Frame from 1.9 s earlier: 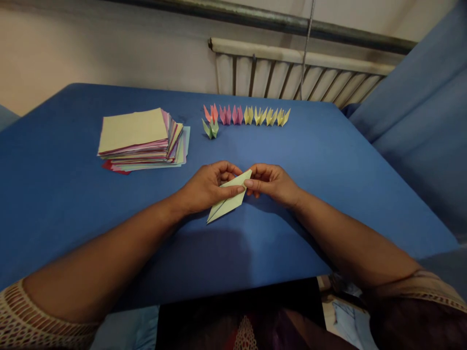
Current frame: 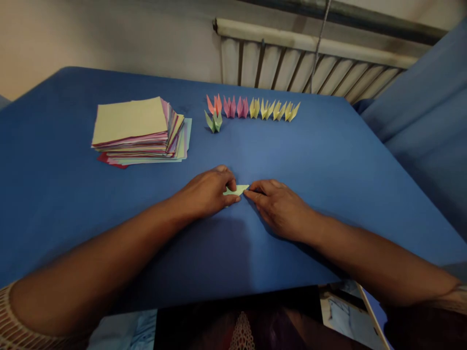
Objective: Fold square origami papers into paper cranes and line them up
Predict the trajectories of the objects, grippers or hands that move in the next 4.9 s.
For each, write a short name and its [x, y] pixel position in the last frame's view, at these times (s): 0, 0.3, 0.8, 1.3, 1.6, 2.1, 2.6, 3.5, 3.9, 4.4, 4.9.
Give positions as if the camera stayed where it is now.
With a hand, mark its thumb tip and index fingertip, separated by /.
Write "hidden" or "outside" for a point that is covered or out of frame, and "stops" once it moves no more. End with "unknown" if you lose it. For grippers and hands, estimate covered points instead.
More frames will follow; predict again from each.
right hand: [256, 205]/[240, 196] [257, 205]/[242, 195] [258, 204]/[242, 193] [257, 205]/[242, 193] [257, 205]/[242, 193] [257, 205]/[241, 192] [257, 203]/[244, 191] [257, 204]/[244, 190] [256, 204]/[247, 189] [256, 204]/[249, 188] [247, 210]/[252, 184]

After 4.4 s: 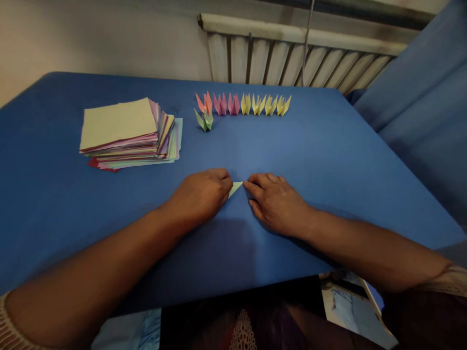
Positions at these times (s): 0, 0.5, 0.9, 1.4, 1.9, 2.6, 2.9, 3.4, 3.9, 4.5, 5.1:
light green folded origami paper: [231, 190] [231, 189] [230, 190] [222, 193] [226, 184] [229, 184] [229, 184] [229, 184] [229, 183] [224, 185] [221, 185]
left hand: [230, 191]/[226, 194] [228, 195]/[230, 194] [229, 195]/[231, 193] [218, 211]/[220, 204] [218, 195]/[223, 191] [216, 214]/[229, 191] [217, 215]/[229, 191] [216, 214]/[229, 191] [216, 215]/[229, 191] [217, 194]/[219, 194] [216, 189]/[215, 190]
right hand: [251, 201]/[244, 185] [243, 208]/[246, 181] [242, 208]/[239, 182] [241, 203]/[237, 178] [237, 211]/[231, 184] [252, 208]/[251, 185] [251, 202]/[251, 178] [259, 192]/[256, 177] [251, 205]/[249, 186] [231, 193]/[232, 193] [230, 201]/[222, 192]

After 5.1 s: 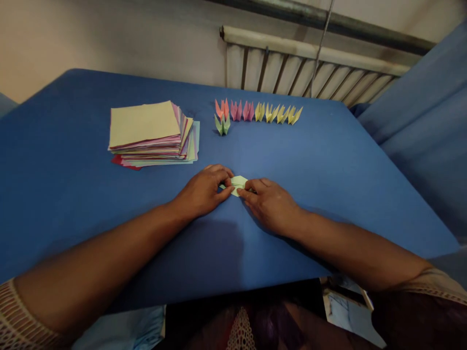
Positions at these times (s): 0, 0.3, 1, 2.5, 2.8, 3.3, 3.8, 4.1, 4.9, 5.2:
left hand: [232, 189]/[230, 190] [229, 191]/[235, 192] [237, 178]/[239, 170] [235, 193]/[239, 193] [235, 193]/[237, 192] [235, 191]/[238, 189] [236, 182]/[235, 184] [234, 181]/[236, 181] [238, 181]/[233, 180] [236, 182]/[238, 175]
right hand: [245, 201]/[237, 192] [249, 202]/[242, 195] [245, 207]/[239, 192] [246, 208]/[238, 193] [247, 208]/[237, 194] [247, 209]/[237, 192] [247, 206]/[239, 186] [246, 207]/[239, 185] [245, 181]/[247, 175] [241, 183]/[244, 180]

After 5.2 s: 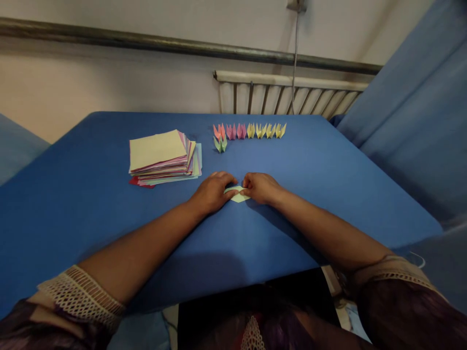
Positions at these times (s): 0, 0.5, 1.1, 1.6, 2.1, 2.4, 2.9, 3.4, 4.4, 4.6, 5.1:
left hand: [237, 191]/[238, 185] [237, 192]/[239, 186] [235, 189]/[233, 189] [230, 195]/[234, 192] [233, 190]/[230, 193] [230, 190]/[228, 192] [233, 192]/[232, 193] [232, 191]/[231, 194] [227, 189]/[234, 188] [228, 189]/[234, 186] [235, 193]/[235, 193]
right hand: [241, 192]/[244, 189] [245, 193]/[239, 184] [241, 188]/[240, 189] [244, 193]/[240, 192] [244, 189]/[246, 192] [243, 196]/[238, 194] [250, 198]/[250, 202] [244, 199]/[236, 195] [242, 208]/[237, 196] [242, 208]/[237, 196] [243, 201]/[239, 194]

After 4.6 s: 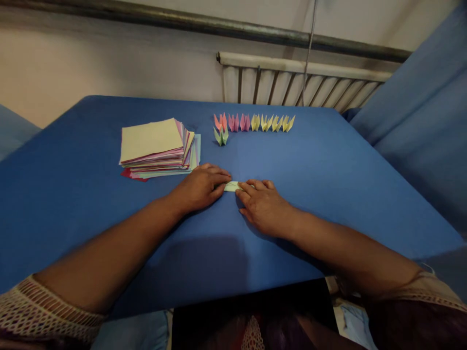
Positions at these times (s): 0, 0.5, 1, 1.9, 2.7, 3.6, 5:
light green folded origami paper: [233, 187] [236, 187] [237, 187] [237, 187] [231, 186] [239, 186] [245, 173]
left hand: [226, 186]/[234, 183] [234, 191]/[234, 190] [233, 191]/[235, 192] [234, 183]/[233, 184] [234, 215]/[221, 184] [233, 186]/[232, 185] [245, 171]/[241, 170]
right hand: [241, 208]/[236, 194] [243, 200]/[238, 192] [244, 189]/[240, 192] [241, 188]/[239, 183] [237, 202]/[238, 191] [245, 186]/[244, 177] [247, 169]/[248, 164]

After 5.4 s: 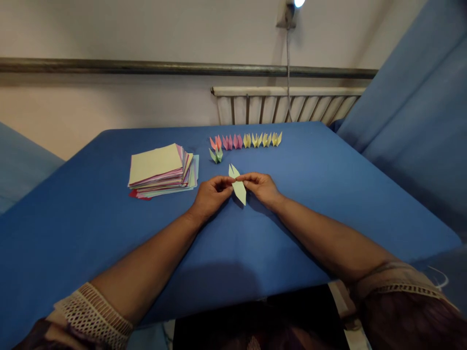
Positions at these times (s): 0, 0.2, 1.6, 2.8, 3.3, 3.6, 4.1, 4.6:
right hand: [240, 183]/[238, 180] [239, 185]/[238, 180] [236, 186]/[241, 189] [240, 182]/[243, 186] [239, 187]/[236, 186] [235, 184]/[243, 183] stops

